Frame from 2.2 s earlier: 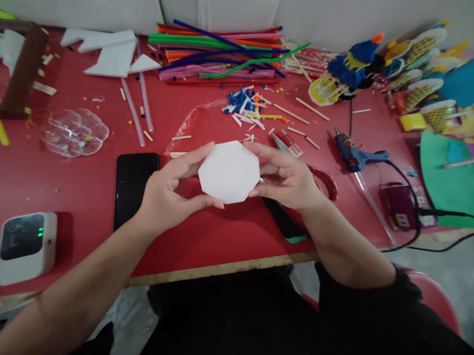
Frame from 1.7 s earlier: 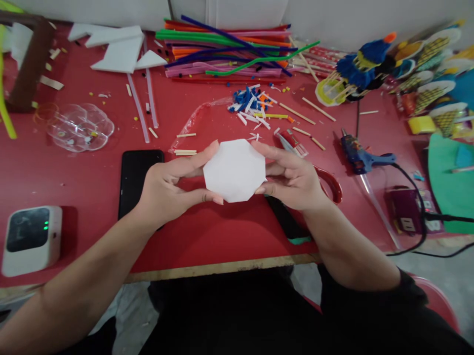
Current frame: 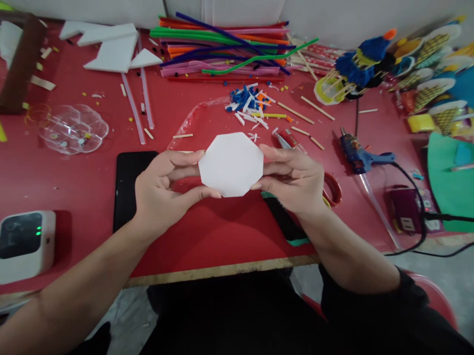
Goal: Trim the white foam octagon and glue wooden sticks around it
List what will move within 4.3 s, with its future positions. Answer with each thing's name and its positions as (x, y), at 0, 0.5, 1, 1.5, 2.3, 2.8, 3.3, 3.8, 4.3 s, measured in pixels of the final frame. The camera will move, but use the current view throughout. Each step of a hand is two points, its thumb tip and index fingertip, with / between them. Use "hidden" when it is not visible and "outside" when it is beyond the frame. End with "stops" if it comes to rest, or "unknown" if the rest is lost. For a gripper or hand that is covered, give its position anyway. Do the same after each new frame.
white foam octagon: (231, 165) (232, 161) (223, 196) (230, 198) (228, 197) (230, 187) stops
green and black utility knife: (281, 216) (281, 216) (278, 210) (269, 225) (265, 217) (264, 217) (272, 205) (263, 215) (263, 216)
left hand: (223, 197)/(203, 160) (223, 191)/(206, 153) (220, 193)/(219, 172) (225, 213)/(233, 191) (221, 213)/(232, 192) (233, 218)/(226, 190) (231, 207)/(221, 178) (230, 206)/(224, 179) (232, 206)/(228, 176)
right hand: (251, 186)/(254, 152) (250, 184)/(255, 151) (264, 198)/(259, 178) (255, 204)/(243, 182) (246, 199)/(233, 186) (248, 200)/(233, 186) (261, 181)/(250, 161) (247, 192)/(230, 180) (247, 192)/(229, 180)

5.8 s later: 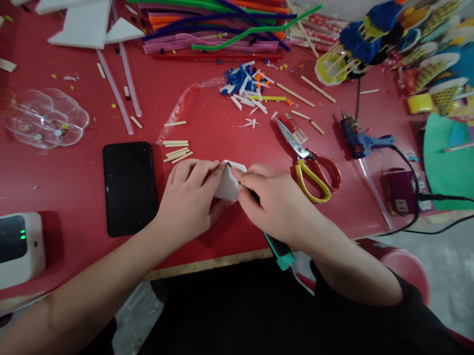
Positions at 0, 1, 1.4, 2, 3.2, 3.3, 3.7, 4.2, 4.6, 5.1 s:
green and black utility knife: (263, 219) (277, 243) (288, 257) (288, 208) (277, 187) (277, 187) (278, 188) (276, 188) stops
left hand: (226, 197)/(223, 166) (228, 197)/(225, 165) (228, 197)/(224, 165) (237, 205)/(224, 171) (235, 207)/(242, 178) (237, 208)/(228, 162) (232, 203)/(223, 159) (231, 201)/(225, 166) (232, 198)/(234, 178) (231, 199)/(235, 179)
right hand: (243, 187)/(229, 172) (260, 218)/(242, 198) (268, 231)/(251, 210) (280, 186)/(262, 166) (262, 170)/(248, 152) (262, 169)/(249, 152) (262, 169)/(249, 151) (261, 174)/(243, 157) (256, 177)/(239, 164) (255, 179)/(238, 165)

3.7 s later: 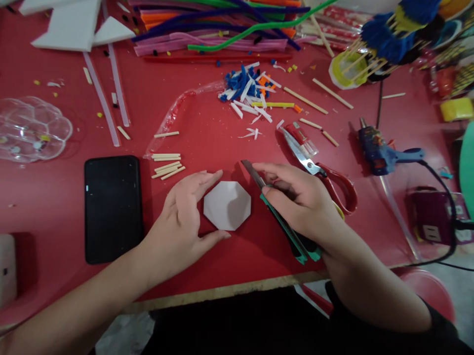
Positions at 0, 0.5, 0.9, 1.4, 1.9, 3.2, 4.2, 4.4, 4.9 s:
green and black utility knife: (283, 213) (280, 215) (280, 211) (279, 213) (279, 213) hidden (282, 227) (283, 229) (286, 237)
left hand: (228, 227)/(220, 178) (228, 225)/(222, 186) (229, 221)/(232, 198) (228, 223)/(233, 198) (229, 222)/(236, 198) stops
right hand: (265, 188)/(250, 168) (263, 196)/(243, 176) (257, 200)/(238, 184) (256, 202)/(236, 185) (256, 202)/(235, 186) (251, 203)/(229, 191) (258, 209)/(235, 192) (260, 210)/(237, 195) (268, 220)/(246, 207)

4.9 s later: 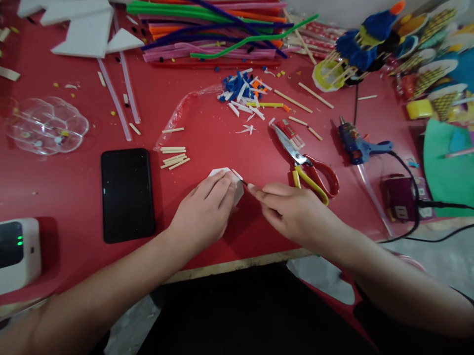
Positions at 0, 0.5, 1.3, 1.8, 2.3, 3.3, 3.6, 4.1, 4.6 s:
white foam octagon: (224, 188) (226, 192) (218, 174) (223, 180) (223, 163) (231, 175) (227, 175) (230, 178) (221, 182)
green and black utility knife: (278, 212) (301, 204) (283, 196) stops
small white foam sliver: (237, 175) (237, 175) (242, 134) (245, 108) hidden hidden hidden hidden hidden
left hand: (228, 205)/(236, 182) (237, 213)/(236, 178) (229, 199)/(207, 162) (229, 204)/(209, 158) (224, 192)/(190, 143) (226, 191)/(204, 163) (218, 185)/(208, 156) (226, 193)/(211, 149) (221, 185)/(201, 168)
right hand: (263, 201)/(244, 192) (283, 177)/(271, 159) (257, 177)/(251, 187) (249, 119)/(241, 115) (238, 173)/(242, 146) (257, 162)/(255, 147) (256, 165)/(255, 154) (252, 164)/(252, 157) (239, 201)/(229, 159)

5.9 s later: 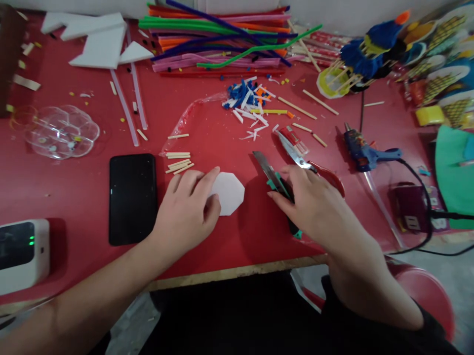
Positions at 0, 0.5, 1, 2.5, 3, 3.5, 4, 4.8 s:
green and black utility knife: (281, 193) (277, 203) (270, 214) stops
left hand: (214, 197)/(220, 170) (229, 217)/(237, 194) (230, 217)/(238, 195) (230, 216)/(238, 193) (229, 215)/(237, 193) (228, 215)/(239, 195) stops
right hand: (273, 189)/(278, 179) (267, 203)/(253, 179) (260, 211)/(241, 187) stops

